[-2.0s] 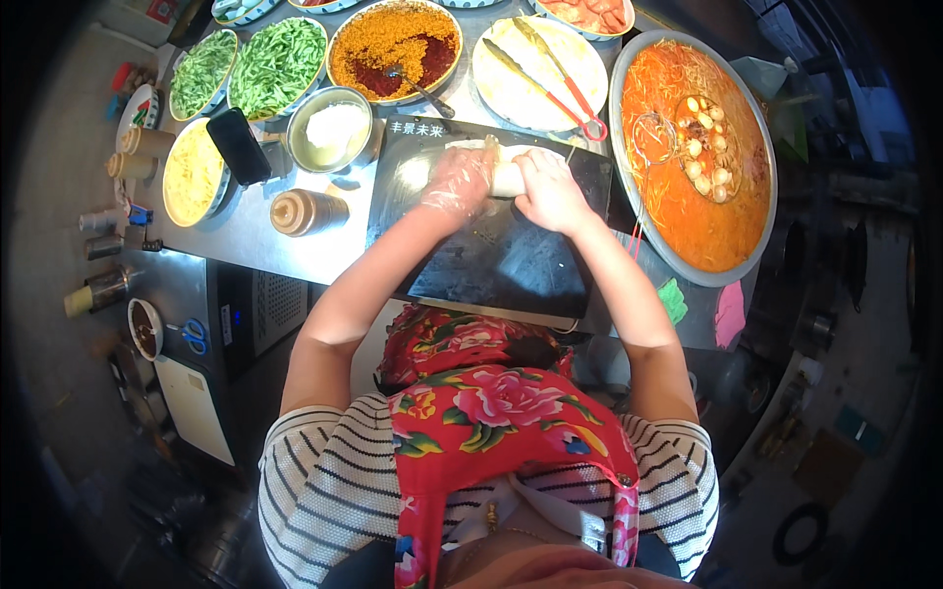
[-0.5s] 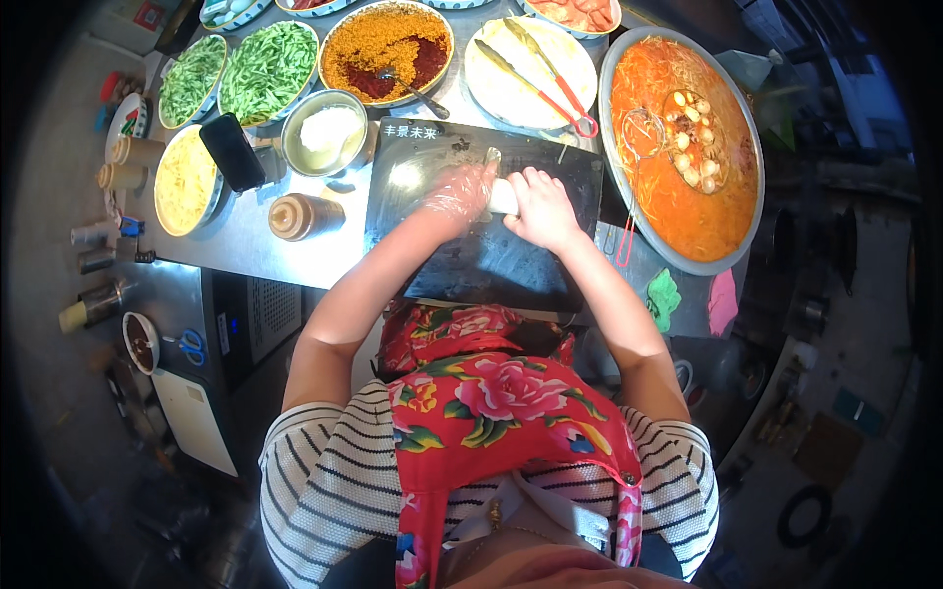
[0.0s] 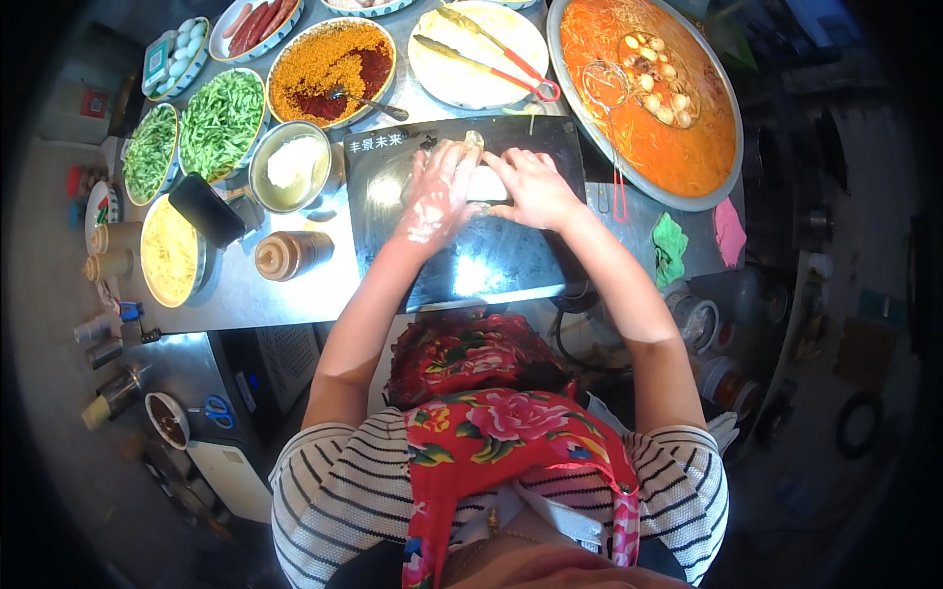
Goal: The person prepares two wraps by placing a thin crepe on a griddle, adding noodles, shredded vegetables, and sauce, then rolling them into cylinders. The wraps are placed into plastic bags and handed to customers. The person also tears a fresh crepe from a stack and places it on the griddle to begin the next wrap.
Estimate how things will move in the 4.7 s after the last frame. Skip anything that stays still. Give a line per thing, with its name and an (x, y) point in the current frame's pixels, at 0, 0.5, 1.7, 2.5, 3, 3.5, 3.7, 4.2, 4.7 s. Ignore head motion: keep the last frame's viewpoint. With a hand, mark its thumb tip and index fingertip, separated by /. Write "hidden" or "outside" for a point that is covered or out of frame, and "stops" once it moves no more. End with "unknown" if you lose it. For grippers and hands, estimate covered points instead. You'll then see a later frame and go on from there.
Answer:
clear plastic bag: hidden hidden hidden (573, 291) (484, 286) (480, 229) (487, 280) (554, 254) (469, 197)
left hand: (471, 205)/(473, 151) (579, 290)/(593, 280) (453, 282)/(455, 283) (529, 325)/(531, 316) (428, 265)/(427, 261) (387, 249)/(377, 245) (450, 253)/(455, 207) (453, 313)/(475, 297) (407, 231)/(405, 227)
right hand: (497, 203)/(494, 161) (564, 315)/(572, 305) (598, 305)/(600, 303) (619, 279)/(595, 253) (530, 267)/(513, 264) (557, 183)/(558, 183) (507, 263)/(499, 241) (655, 192)/(647, 211) (507, 210)/(489, 162)

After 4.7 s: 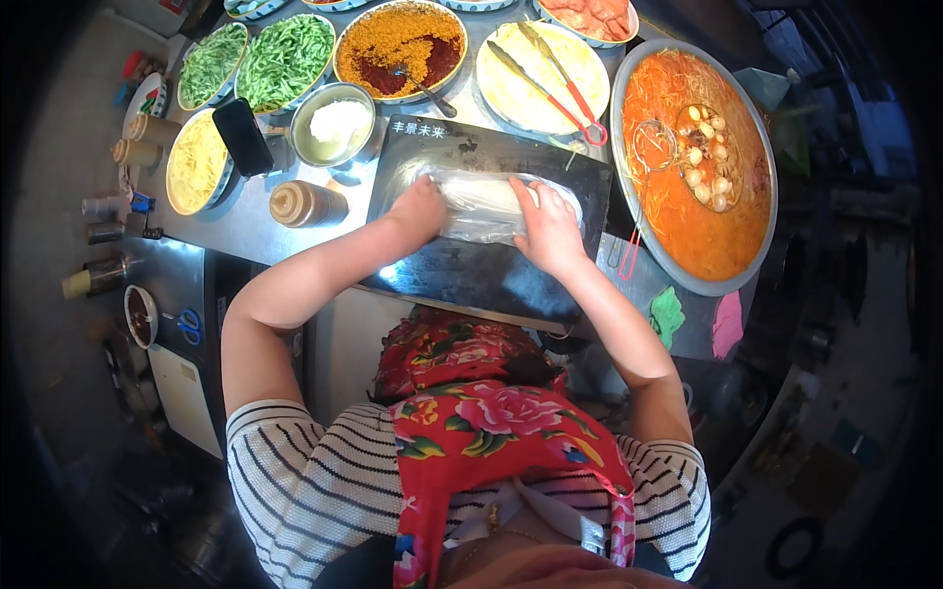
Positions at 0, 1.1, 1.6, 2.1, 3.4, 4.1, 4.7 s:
rolled white wrap: (494, 196) (479, 266) (492, 228) (524, 134) outside hidden hidden
clear plastic bag: (489, 209) (528, 214) (491, 197) (566, 83) outside hidden hidden
left hand: (421, 221)/(421, 217) (504, 208)/(532, 218) (473, 161)/(518, 154) (504, 82)/(540, 80) (341, 321)/(355, 315) (472, 353)/(477, 354) (493, 217)/(497, 202)
right hand: (521, 233)/(519, 182) (653, 172)/(638, 135) (553, 259)/(532, 224) (674, 5)/outside outside (440, 406)/(437, 398) (439, 398)/(442, 391)

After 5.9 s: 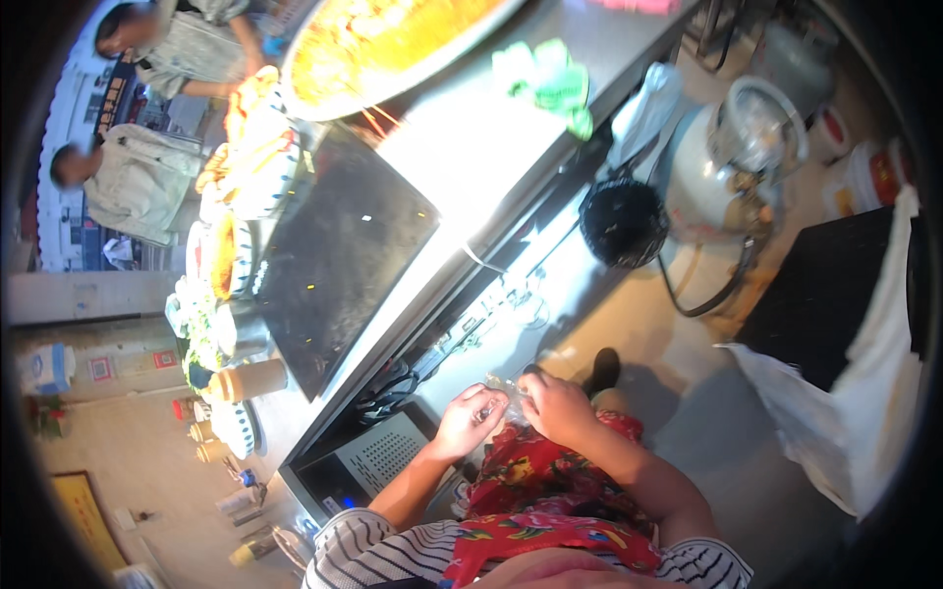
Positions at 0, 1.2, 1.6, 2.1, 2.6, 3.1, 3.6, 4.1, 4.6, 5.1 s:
left hand: (502, 403)/(504, 396) (764, 496)/(807, 451) unknown
right hand: (524, 404)/(528, 386) (733, 555)/(749, 550) unknown

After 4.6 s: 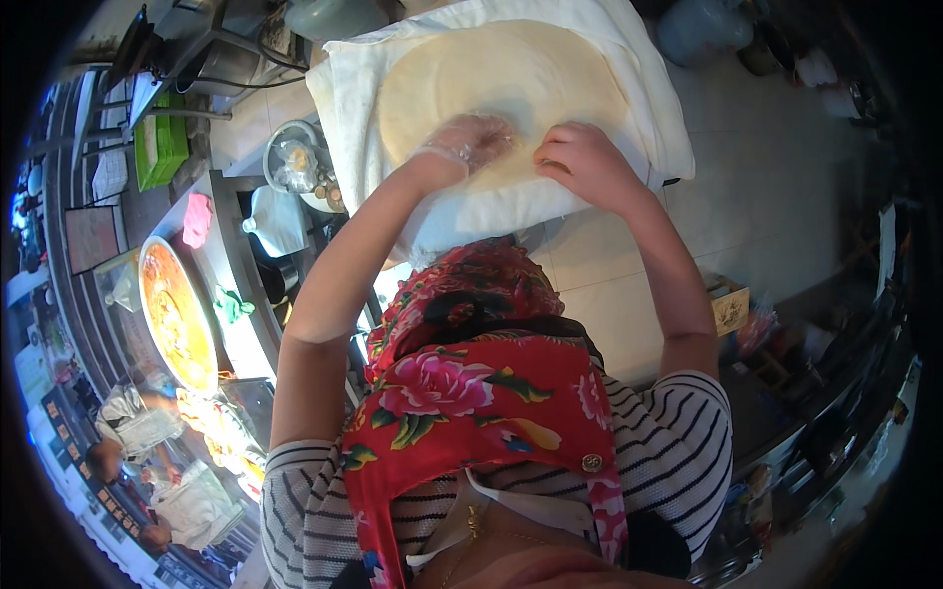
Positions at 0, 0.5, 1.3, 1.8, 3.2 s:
thin round crepe: (502, 100) (503, 99) (507, 95) outside (260, 431)
left hand: (505, 148)/(505, 139) (497, 158)/(499, 147) (526, 93)/(518, 84) outside (284, 479)/(278, 475)
right hand: (546, 169)/(547, 161) (552, 166)/(555, 165) (518, 169)/(524, 156) (530, 158)/(536, 147) (237, 420)/(235, 420)

